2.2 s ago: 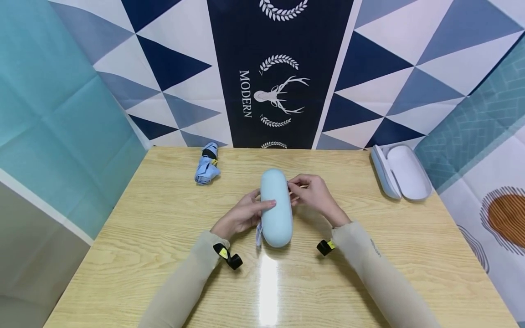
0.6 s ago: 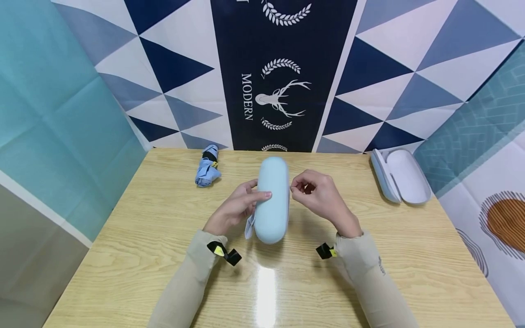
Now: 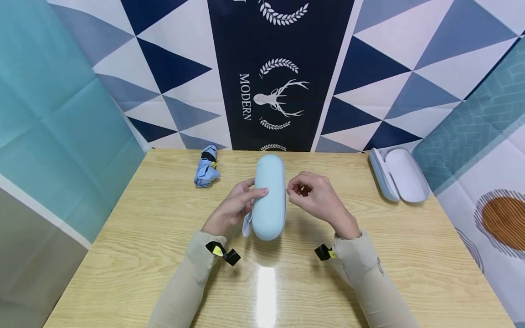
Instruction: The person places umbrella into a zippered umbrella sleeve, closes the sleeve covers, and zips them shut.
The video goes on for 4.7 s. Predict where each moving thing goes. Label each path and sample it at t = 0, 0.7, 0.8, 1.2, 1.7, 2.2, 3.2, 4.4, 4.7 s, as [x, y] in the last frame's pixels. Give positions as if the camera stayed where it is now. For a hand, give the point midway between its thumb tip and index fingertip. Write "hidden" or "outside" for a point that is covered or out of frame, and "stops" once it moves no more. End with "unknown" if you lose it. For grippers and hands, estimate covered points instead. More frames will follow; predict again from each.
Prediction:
light blue zippered umbrella case: [269, 198] [267, 193] [267, 193] [263, 189] [262, 189] [260, 186] [255, 179] [261, 176] [265, 179]
left hand: [276, 184] [274, 179] [273, 179] [268, 177] [267, 175] [265, 174] [258, 169] [259, 171] [250, 166]
right hand: [299, 192] [298, 193] [297, 194] [294, 199] [293, 202] [290, 205] [287, 209] [287, 185] [292, 180]

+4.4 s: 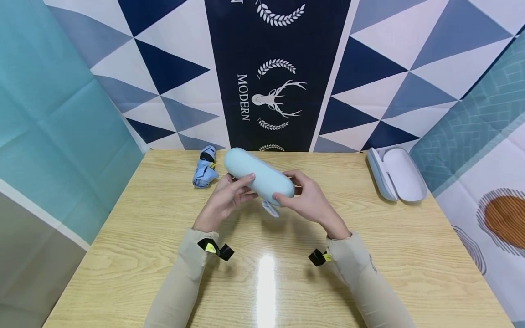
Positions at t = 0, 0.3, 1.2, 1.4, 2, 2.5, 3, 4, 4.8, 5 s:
light blue zippered umbrella case: [259, 177] [263, 180] [264, 214] [261, 216] [260, 220] [257, 219] [258, 218] [258, 215] [260, 214] [264, 214]
left hand: [257, 171] [248, 166] [281, 210] [280, 216] [280, 221] [276, 218] [275, 213] [275, 206] [279, 205] [284, 205]
right hand: [285, 185] [290, 181] [282, 206] [281, 207] [290, 200] [296, 197] [299, 197] [298, 206] [296, 187] [291, 187]

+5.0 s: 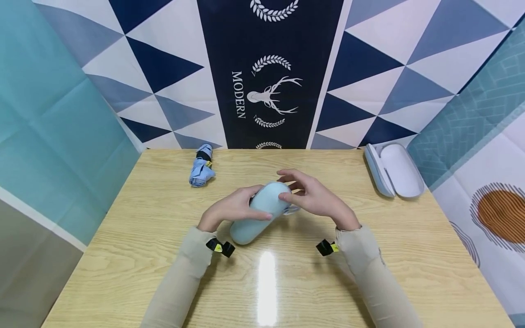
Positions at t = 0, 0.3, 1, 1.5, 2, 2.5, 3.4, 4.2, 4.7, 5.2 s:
light blue zippered umbrella case: [260, 212] [261, 218] [260, 221] [261, 221] [259, 209] [255, 195] [252, 178] [250, 167] stops
left hand: [280, 203] [277, 208] [246, 211] [249, 195] [260, 186] [259, 174] [256, 162] [253, 154] [255, 154] [266, 165]
right hand: [287, 185] [292, 197] [294, 213] [284, 225] [272, 215] [268, 200] [264, 182] [260, 170] [265, 171] [280, 177]

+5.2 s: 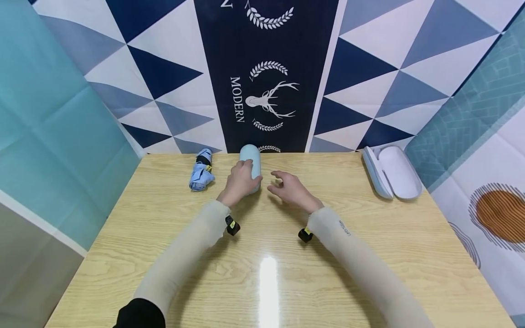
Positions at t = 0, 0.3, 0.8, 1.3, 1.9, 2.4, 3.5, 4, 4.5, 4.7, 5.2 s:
blue umbrella case with white lining: [391, 173] [391, 173] [391, 173] [391, 173] [391, 173] [391, 173] [383, 177] [366, 183] [350, 191] [346, 194] [338, 198]
left hand: [265, 167] [270, 172] [280, 180] [291, 186] [309, 198] [330, 216] [313, 210] [303, 205] [301, 203] [304, 201] [316, 196]
right hand: [278, 179] [285, 178] [299, 172] [327, 159] [387, 145] [418, 156] [413, 177] [394, 181] [377, 189] [372, 192] [364, 195]

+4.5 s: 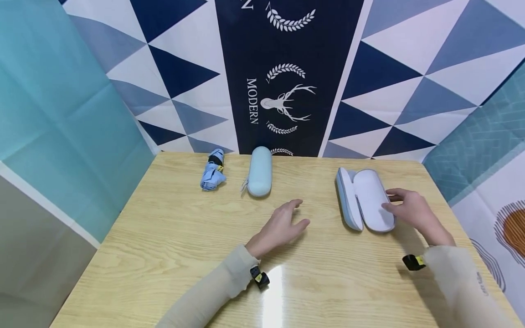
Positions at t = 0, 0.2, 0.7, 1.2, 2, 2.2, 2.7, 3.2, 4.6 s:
blue umbrella case with white lining: [365, 200] [360, 203] [352, 206] [344, 208] [334, 211] [332, 211] [327, 213] [322, 215] [310, 229]
left hand: [313, 209] [316, 207] [328, 203] [333, 197] [323, 205] [321, 206] [316, 207] [310, 209] [298, 202]
right hand: [393, 199] [387, 201] [379, 205] [370, 206] [361, 209] [359, 210] [354, 211] [348, 202] [335, 203]

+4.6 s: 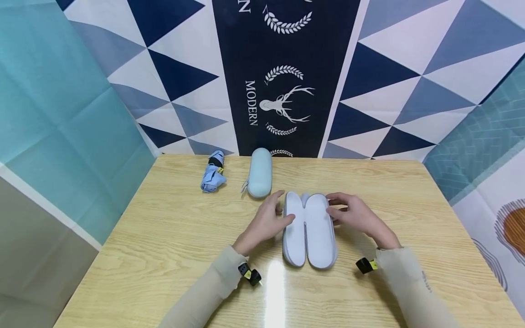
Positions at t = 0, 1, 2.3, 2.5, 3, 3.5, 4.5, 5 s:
blue umbrella case with white lining: [309, 230] [297, 237] stops
left hand: [297, 202] [289, 199] [243, 159] [235, 156] [223, 154] [219, 159] [222, 174] [221, 178]
right hand: [334, 203] [322, 209] stops

